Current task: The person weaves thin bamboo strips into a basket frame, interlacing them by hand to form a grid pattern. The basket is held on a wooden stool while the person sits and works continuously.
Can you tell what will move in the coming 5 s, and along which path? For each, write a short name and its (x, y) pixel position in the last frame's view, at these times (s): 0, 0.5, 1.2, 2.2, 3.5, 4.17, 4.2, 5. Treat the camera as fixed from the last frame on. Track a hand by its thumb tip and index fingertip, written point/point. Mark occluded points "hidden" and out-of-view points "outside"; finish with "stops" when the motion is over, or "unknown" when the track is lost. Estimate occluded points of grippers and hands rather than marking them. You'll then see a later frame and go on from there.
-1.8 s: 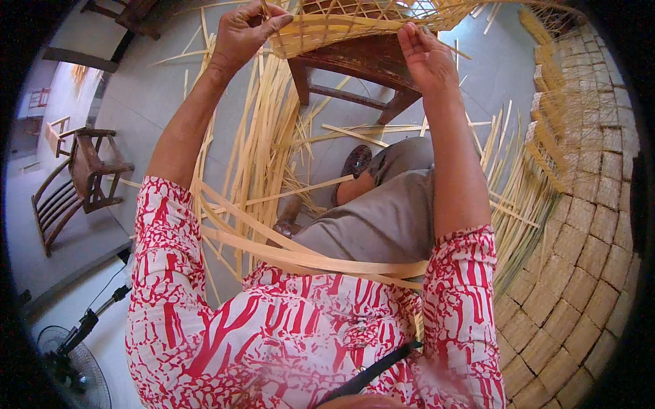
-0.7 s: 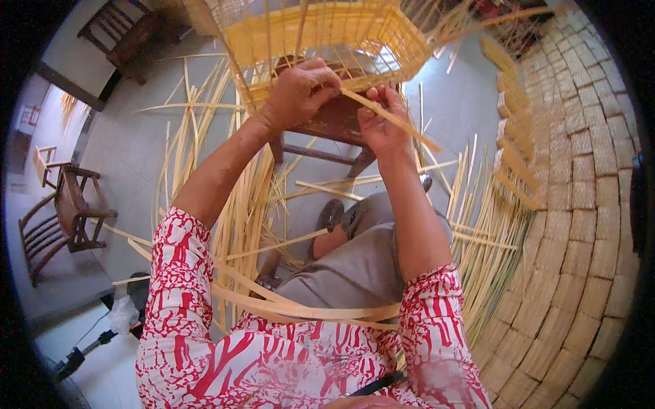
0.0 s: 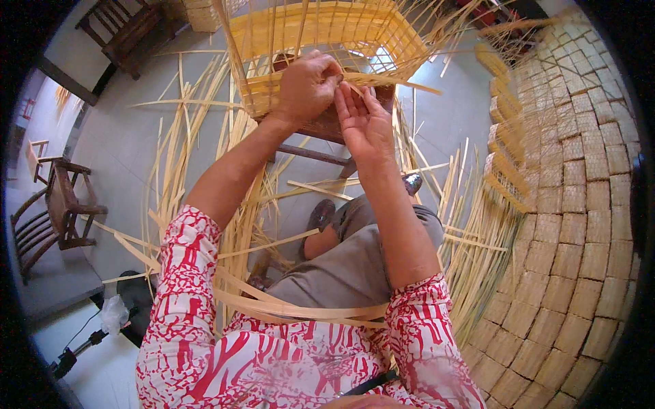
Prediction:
yellow woven bamboo basket frame: (327, 53) (321, 52) (322, 84) (323, 64) (314, 59) (315, 58) stops
thin bamboo strip: (374, 79) (353, 80) (347, 112) (358, 106) (362, 94) (373, 96) stops
left hand: (339, 77)/(338, 73) (333, 81)/(331, 73) (317, 128)/(333, 115) (331, 98)/(330, 93) (331, 100)/(335, 92) (331, 95)/(335, 87) stops
right hand: (370, 88)/(364, 84) (362, 85)/(357, 80) (371, 109)/(358, 113) (345, 94)/(355, 75) (375, 101)/(381, 94) (406, 102)/(401, 97) (406, 102)/(401, 98) (389, 96)/(392, 90)

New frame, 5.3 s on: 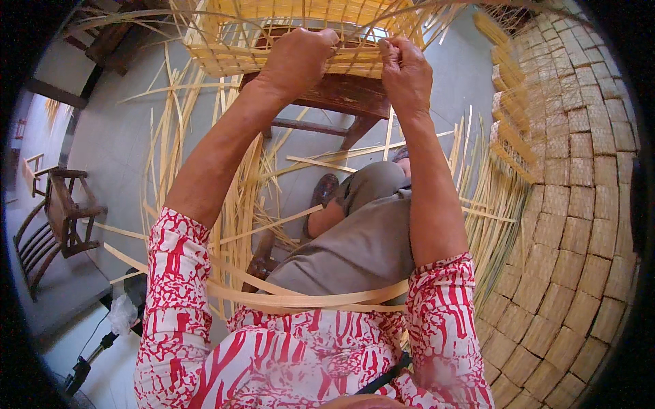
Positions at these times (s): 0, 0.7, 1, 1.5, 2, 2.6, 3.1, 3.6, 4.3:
yellow woven bamboo basket frame: (305, 29) (310, 36) (306, 28) (350, 38) (332, 35) (352, 51) (357, 52) (353, 48) (344, 45)
thin bamboo strip: (360, 47) (361, 51) (354, 48) (372, 68) hidden hidden hidden hidden hidden
left hand: (327, 50)/(328, 44) (325, 44)/(322, 39) (329, 42)/(324, 38) (341, 63)/(349, 57) (345, 73)/(345, 67) (302, 65)/(308, 47) (322, 55)/(309, 52) (330, 53)/(314, 51) (344, 60)/(330, 57)
right hand: (384, 43)/(388, 45) (393, 61)/(390, 44) (386, 55)/(391, 44) (401, 74)/(405, 84) (387, 69)/(393, 86) (382, 75)/(389, 90) (380, 72)/(391, 92) (379, 70)/(391, 89) (414, 66)/(422, 53)

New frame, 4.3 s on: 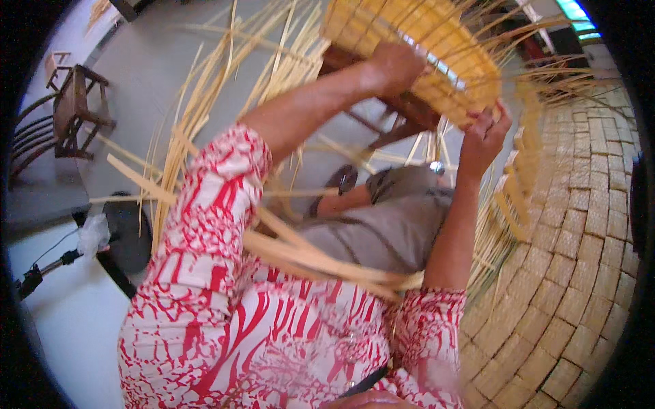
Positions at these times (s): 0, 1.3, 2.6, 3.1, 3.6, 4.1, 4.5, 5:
long flat bamboo strip: hidden (390, 153) (421, 133) (426, 75) (421, 66) (420, 63) stops
left hand: (422, 72)/(408, 62) (369, 153)/(369, 135) outside (427, 33)/(439, 7) (478, 53)/(486, 36) (500, 96)/(509, 80) (492, 93)/(498, 78) (512, 91)/(521, 52)
right hand: (481, 106)/(490, 98) (451, 232)/(458, 235) (467, 161)/(462, 157) (441, 86)/(440, 85) (433, 79)/(431, 77) (433, 75)/(430, 74) stops

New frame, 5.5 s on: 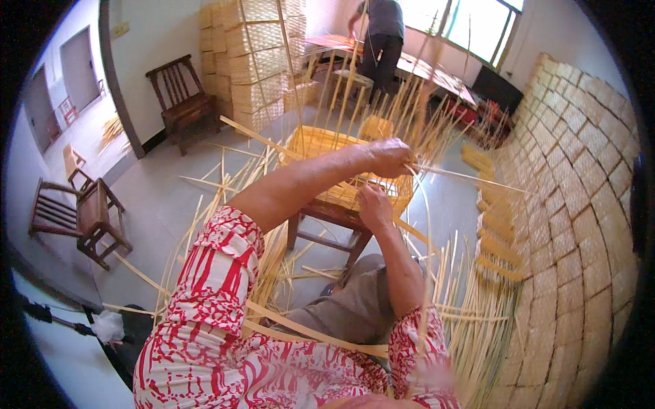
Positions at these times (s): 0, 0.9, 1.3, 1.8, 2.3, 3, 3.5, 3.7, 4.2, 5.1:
yellow woven bamboo basket frame: (348, 169) (332, 163) (326, 167) (330, 162) (335, 171) (344, 165) (344, 168) (348, 174) (354, 175) (344, 158)
long flat bamboo strip: (353, 188) (527, 217) (523, 172) (420, 196) (409, 188) (418, 196) (416, 198) (421, 196) (413, 190) (420, 193)
left hand: (413, 174)/(409, 169) (374, 183)/(394, 186) (377, 181)/(393, 180) (370, 177)/(381, 173) (304, 100)/(303, 88) (289, 138)/(288, 136) (289, 153)/(290, 145) (317, 172)/(326, 160) (324, 171)/(334, 153) (343, 161)/(336, 158)
right hand: (361, 194)/(364, 193) (518, 247)/(516, 243) (504, 192)/(503, 178) (428, 208)/(425, 202) (429, 200)/(422, 196) (436, 208)/(429, 204) (428, 201)/(428, 190) (424, 206)/(423, 204) (420, 189)/(419, 187) (425, 193)/(424, 189)

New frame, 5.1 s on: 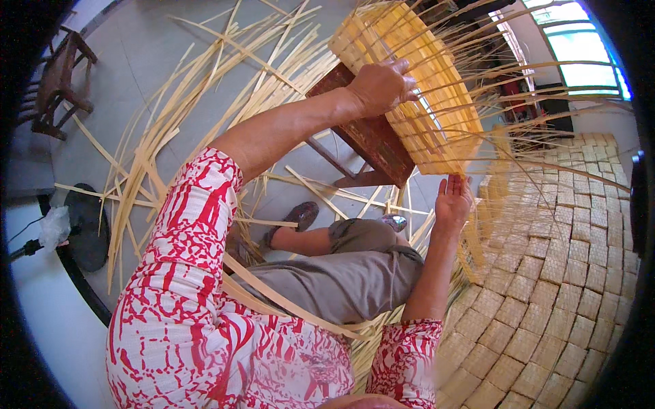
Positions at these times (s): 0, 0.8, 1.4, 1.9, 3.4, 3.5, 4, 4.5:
yellow woven bamboo basket frame: (409, 90) (411, 91) (411, 88) (402, 89) (409, 80) (403, 96) (396, 116) (394, 153)
long flat bamboo strip: (458, 174) (457, 176) (460, 174) (459, 180) (434, 152) (434, 160) (442, 190) (456, 204)
left hand: (414, 98)/(406, 89) (396, 92)/(406, 88) (400, 91)/(406, 89) (391, 94)/(401, 91) (405, 121)/(401, 117) (388, 116)/(382, 111) (394, 139)/(392, 133) (379, 155)/(382, 147)
right hand: (464, 178)/(464, 172) (463, 187)/(461, 180) (465, 182)/(462, 178) (462, 187)/(459, 181) (402, 132)/(393, 134) (399, 133)/(398, 137) (398, 149)/(402, 147) (401, 165)/(412, 174)

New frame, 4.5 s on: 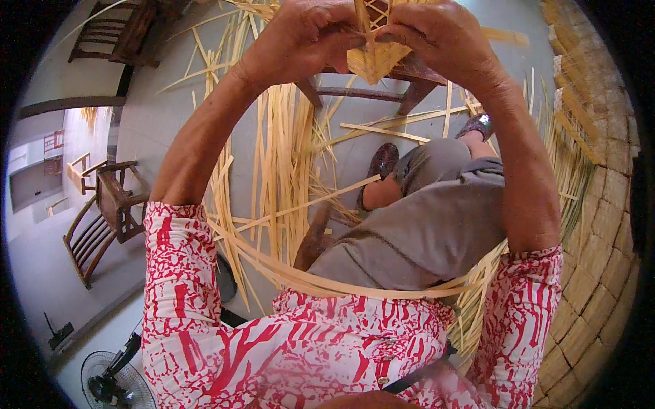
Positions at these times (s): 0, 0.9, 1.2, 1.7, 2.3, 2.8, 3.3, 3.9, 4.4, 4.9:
yellow woven bamboo basket frame: (368, 26) (352, 10) outside outside outside outside outside outside outside outside
long flat bamboo strip: (496, 35) (489, 6) (384, 11) (402, 16) (473, 126) (474, 115) (501, 93) (514, 35) outside outside
left hand: (355, 40)/(354, 31) (356, 51)/(353, 35) (346, 35)/(334, 32) (332, 35)/(322, 32) (343, 23)/(329, 21) (337, 26)/(323, 24) (333, 10)/(323, 7) (327, 2)/outside (332, 4)/(324, 8) outside/(324, 1)
right hand: (385, 30)/(413, 33) (381, 37)/(402, 34) (375, 2)/(383, 0) outside (324, 0)/outside outside outside outside outside (531, 32)/(515, 10)

